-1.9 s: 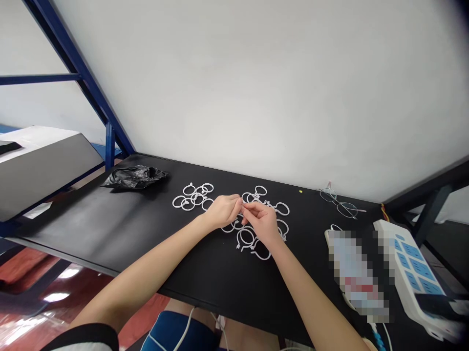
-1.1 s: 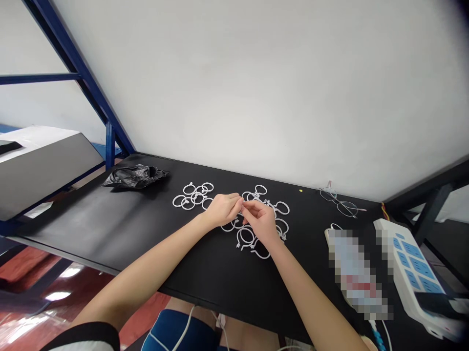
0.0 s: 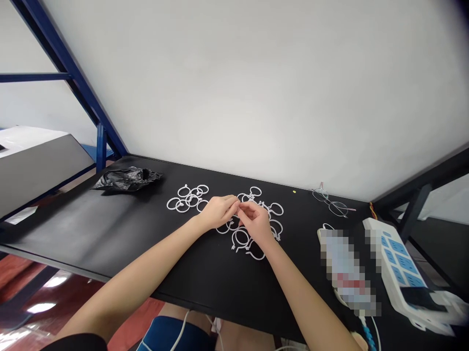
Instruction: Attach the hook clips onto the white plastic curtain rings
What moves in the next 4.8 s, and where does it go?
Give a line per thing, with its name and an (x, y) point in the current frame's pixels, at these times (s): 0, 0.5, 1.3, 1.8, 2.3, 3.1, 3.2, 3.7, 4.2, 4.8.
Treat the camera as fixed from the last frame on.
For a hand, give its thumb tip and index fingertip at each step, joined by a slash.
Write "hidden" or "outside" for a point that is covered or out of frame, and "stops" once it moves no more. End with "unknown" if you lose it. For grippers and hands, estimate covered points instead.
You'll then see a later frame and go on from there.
white plastic curtain ring: (236, 210) (234, 204) hidden hidden hidden hidden hidden (217, 200) hidden hidden
left hand: (238, 203)/(236, 210) (236, 197)/(235, 198) (225, 194)/(223, 197) (226, 195)/(223, 198) (233, 199)/(230, 203) (235, 200)/(232, 205) (232, 195)/(232, 198) (215, 197)/(227, 194) (221, 204)/(229, 208) (210, 199)/(226, 199)
right hand: (236, 208)/(236, 209) (240, 204)/(239, 207) (239, 205)/(238, 209) (238, 206)/(237, 211) (231, 214)/(230, 217) (231, 216)/(229, 222) (232, 215)/(231, 221) (238, 211)/(236, 215) (241, 208)/(238, 212) (241, 207)/(239, 212)

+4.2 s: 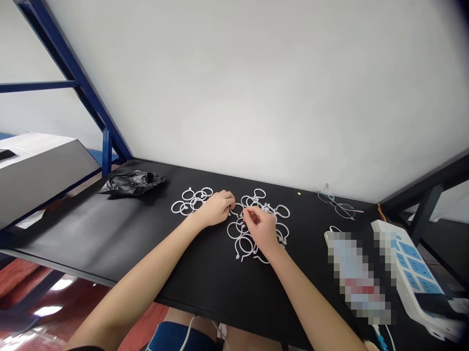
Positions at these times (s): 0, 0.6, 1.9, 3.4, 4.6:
left hand: (224, 206)/(233, 210) (213, 202)/(229, 201) (232, 201)/(239, 200) (242, 205)/(240, 208) (236, 202)/(229, 213)
right hand: (245, 211)/(243, 215) (246, 210)/(244, 215) (246, 213)/(245, 203) (241, 212)/(240, 216) (238, 216)/(236, 214)

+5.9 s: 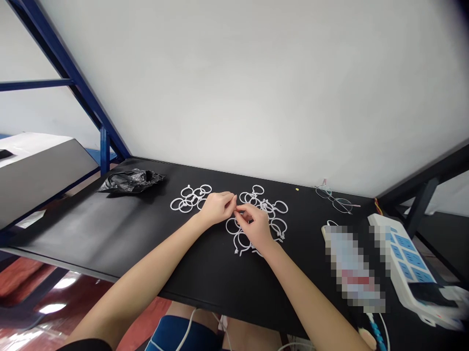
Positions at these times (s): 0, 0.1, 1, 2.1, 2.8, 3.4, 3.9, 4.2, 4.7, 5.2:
white plastic curtain ring: (233, 205) (230, 202) (205, 186) stops
white plastic curtain ring: (232, 226) (232, 226) (234, 220) (238, 209) (238, 209) (236, 211) (233, 214) (235, 212) (237, 208) (239, 205)
left hand: (235, 198)/(229, 208) (234, 194)/(228, 204) (227, 192)/(224, 197) (238, 208)/(236, 211) (239, 202)/(241, 205) (238, 206)/(241, 208) (237, 208)/(238, 211) (237, 207)/(238, 210) (233, 203)/(237, 208) (235, 203)/(241, 204)
right hand: (237, 212)/(234, 212) (236, 212)/(234, 210) (239, 218)/(230, 216) (246, 209)/(239, 211) (247, 208)/(239, 210) (240, 212)/(233, 214) (239, 213)/(233, 215) (241, 212)/(235, 214) (243, 209)/(238, 212) (243, 207)/(241, 209)

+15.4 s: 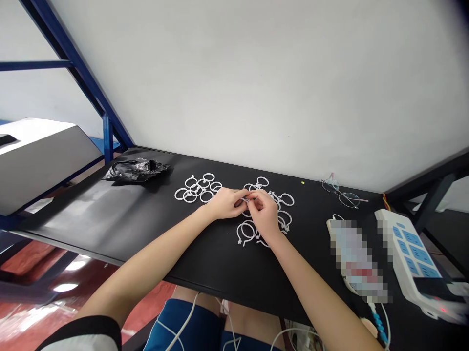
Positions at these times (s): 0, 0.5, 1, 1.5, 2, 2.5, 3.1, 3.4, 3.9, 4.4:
left hand: (243, 202)/(248, 200) (242, 199)/(248, 197) (243, 199)/(247, 196) (243, 196)/(249, 189) (247, 200)/(253, 189) (249, 201)/(251, 192) stops

